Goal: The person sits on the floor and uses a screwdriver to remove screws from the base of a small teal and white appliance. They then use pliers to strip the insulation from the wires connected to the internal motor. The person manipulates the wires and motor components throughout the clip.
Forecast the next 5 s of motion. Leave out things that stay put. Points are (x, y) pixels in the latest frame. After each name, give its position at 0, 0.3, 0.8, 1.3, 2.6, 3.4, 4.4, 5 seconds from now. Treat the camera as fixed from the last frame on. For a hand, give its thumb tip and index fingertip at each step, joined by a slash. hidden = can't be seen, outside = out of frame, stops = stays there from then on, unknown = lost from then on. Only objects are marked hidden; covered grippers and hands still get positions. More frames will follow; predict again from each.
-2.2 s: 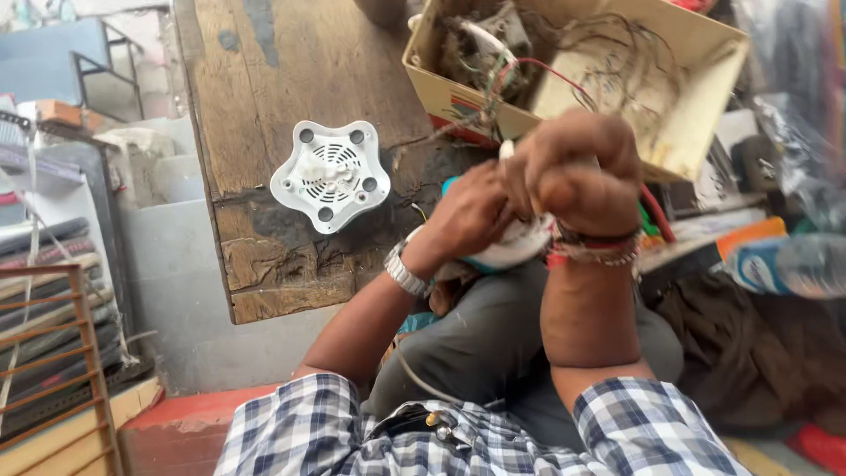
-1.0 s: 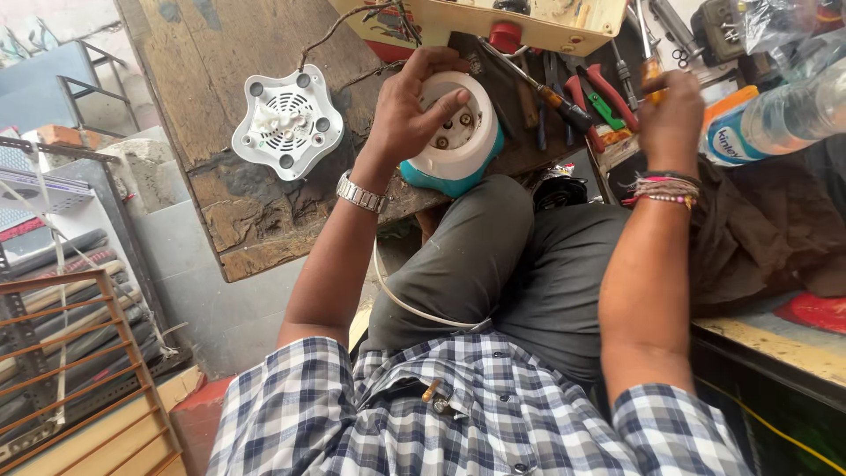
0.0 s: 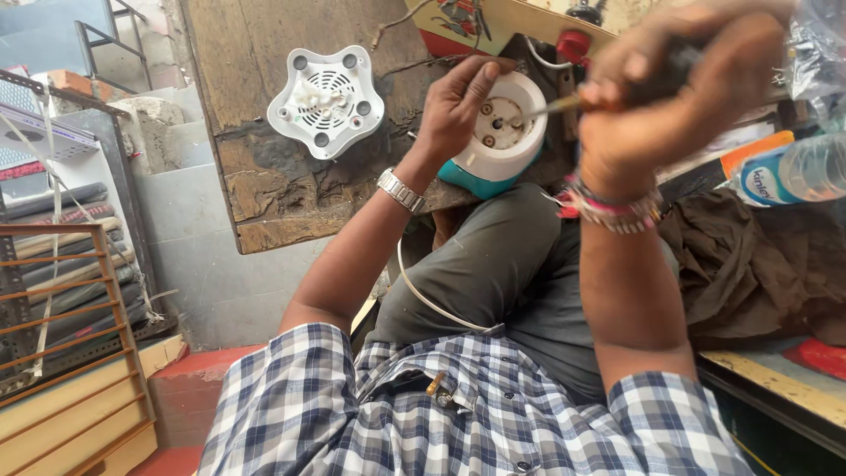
teal and white mixer base: (497, 132) (496, 139) (497, 137) (460, 167) (474, 120) (486, 146) (487, 126) (494, 133)
screwdriver with black-taped orange handle: (608, 93) (495, 56) (478, 34) outside outside hidden outside outside
left hand: (492, 70)/(507, 66) (495, 72)/(512, 67) (504, 85)/(516, 80) (504, 103)/(513, 76) (512, 103)/(512, 96) (521, 114)/(528, 99) (518, 114)/(527, 97) (503, 98)/(506, 72)
right hand: (736, 59)/(692, 28) outside (574, 16)/(538, 35) outside outside/(508, 29) outside (520, 12)/(514, 47) (494, 30)/outside

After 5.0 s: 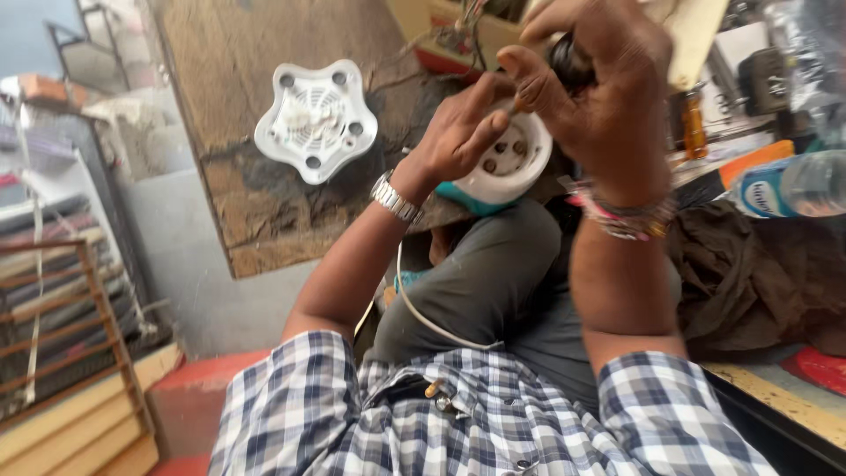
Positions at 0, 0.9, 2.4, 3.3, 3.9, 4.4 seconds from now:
teal and white mixer base: (500, 161) (551, 194) stops
screwdriver with black-taped orange handle: (562, 66) (545, 143) (534, 123) (529, 133) (530, 156) (595, 94)
left hand: (506, 122)/(508, 94) (525, 145)/(529, 125) (524, 116)/(516, 109) (536, 118)/(528, 117) (533, 118)/(518, 118) (381, 169)/(362, 181)
right hand: (505, 67)/(529, 34) (627, 123)/(599, 96) (604, 116)/(594, 104) (583, 125)/(580, 103) (561, 191)/(568, 139) (690, 103)/(689, 68)

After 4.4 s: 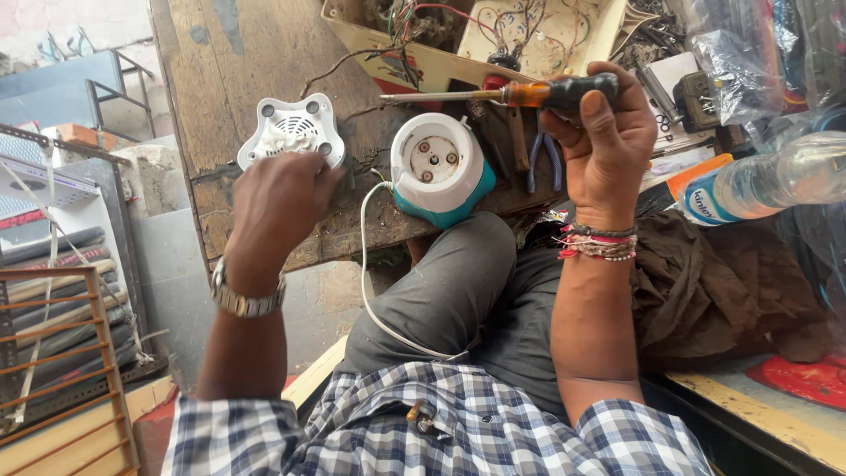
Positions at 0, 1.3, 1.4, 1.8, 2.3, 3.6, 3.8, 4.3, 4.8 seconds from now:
teal and white mixer base: (440, 169) (440, 169) (440, 169) (440, 169) (440, 169) (423, 164) (424, 163) (433, 166) (433, 177)
screwdriver with black-taped orange handle: (516, 94) (702, 126) (690, 117) (640, 113) (602, 150) stops
left hand: (336, 173)/(319, 185) (300, 210)/(299, 206) (304, 207)/(306, 206) (334, 195)/(312, 205) (348, 202)/(340, 195) (427, 197)/(392, 132) (453, 198)/(394, 113) (466, 184)/(405, 98) (443, 206)/(451, 97)
right hand: (595, 96)/(597, 67) (735, 127)/(774, 103) (717, 124)/(758, 104) (655, 135)/(682, 116) (720, 99)/(714, 105) (542, 109)/(530, 92) (543, 112)/(526, 105) (555, 137)/(552, 119) (667, 216)/(691, 192)

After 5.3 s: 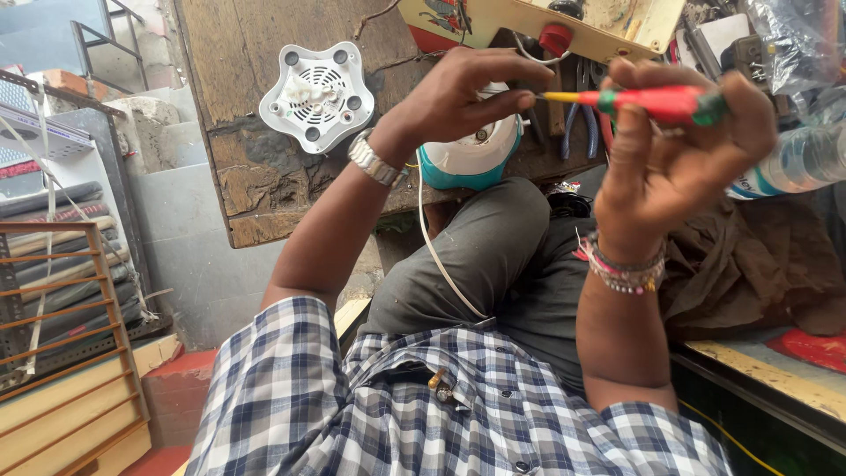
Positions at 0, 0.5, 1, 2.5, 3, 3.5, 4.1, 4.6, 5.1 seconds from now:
teal and white mixer base: (471, 145) (504, 123) stops
red and green tester screwdriver: (621, 102) (568, 30) (511, 5) (591, 81) (604, 107) (581, 38) (588, 99) (590, 116) (588, 125)
red-handled pliers: (605, 130) (611, 102) (604, 102) (680, 112) (774, 234) (757, 192) (691, 166) (683, 171) (773, 295)
left hand: (531, 101)/(549, 78) (518, 62)/(532, 44) (489, 36)/(515, 22) (537, 91)/(554, 84) (547, 109)/(564, 103) (532, 69)/(554, 57) (537, 100)/(554, 93) (540, 109)/(556, 103) (534, 117)/(547, 109)
right hand: (630, 97)/(737, 74) (615, 99)/(628, 86) (598, 150)/(625, 117) (630, 150)/(673, 120) (710, 216)/(765, 205) (673, 198)/(762, 166) (627, 193)/(686, 157) (623, 194)/(682, 158) (721, 265)/(742, 239)

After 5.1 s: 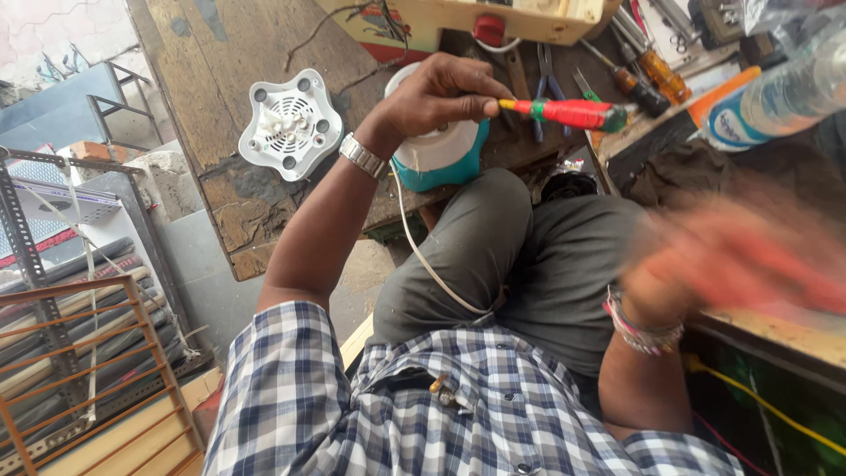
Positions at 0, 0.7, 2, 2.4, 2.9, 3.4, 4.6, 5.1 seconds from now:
teal and white mixer base: (438, 140) (438, 140) (438, 140) (438, 140) (438, 140) (438, 140) (409, 93) (404, 104)
red and green tester screwdriver: (547, 111) (519, 72) (537, 83) (653, 137) (606, 143) (527, 91) stops
red-handled pliers: (753, 264) (660, 152) (665, 180) (673, 84) (626, 86) (587, 64) stops
left hand: (492, 113)/(505, 102) (483, 87)/(503, 70) (486, 78)/(498, 67) (559, 139)/(590, 125) (584, 114)/(591, 116) (543, 125)/(567, 97) (465, 131)/(407, 52) (466, 139)/(420, 47)
right hand: (707, 236)/(724, 207) (603, 189)/(658, 143) (626, 184)/(684, 132) (644, 152)/(673, 110) (620, 137)/(646, 88) (652, 102)/(662, 79) (601, 79)/(611, 72) (639, 102)/(657, 76)

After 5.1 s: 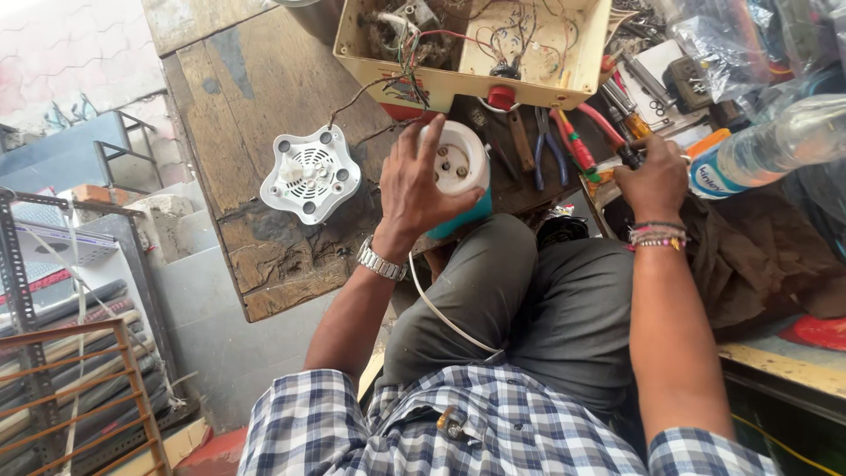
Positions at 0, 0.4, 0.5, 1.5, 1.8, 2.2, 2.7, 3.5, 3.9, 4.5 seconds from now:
teal and white mixer base: (456, 175) (455, 187) (450, 191) (445, 189) (446, 188) (446, 189) (448, 199) (449, 194) (450, 201) (450, 206)
screwdriver with black-taped orange handle: (624, 151) (714, 123) (716, 53) (450, 124) (448, 120) (441, 125) (431, 149) (447, 119) (436, 129) (440, 147)
left hand: (476, 194)/(440, 116) (482, 198)/(450, 125) (484, 197)/(448, 123) (487, 198)/(457, 132) (487, 198)/(455, 133) (487, 199)/(453, 133) (485, 204)/(463, 141) (462, 137)/(452, 136) (465, 145)/(458, 145) (466, 145)/(461, 139)
right hand: (623, 168)/(638, 147) (691, 118)/(720, 119) (709, 84)/(731, 82) (458, 58)/(450, 68) (454, 63)/(446, 62) (441, 75)/(435, 80) (459, 139)/(450, 135) (439, 48)/(443, 72) (421, 77)/(439, 93) (444, 105)/(451, 121)

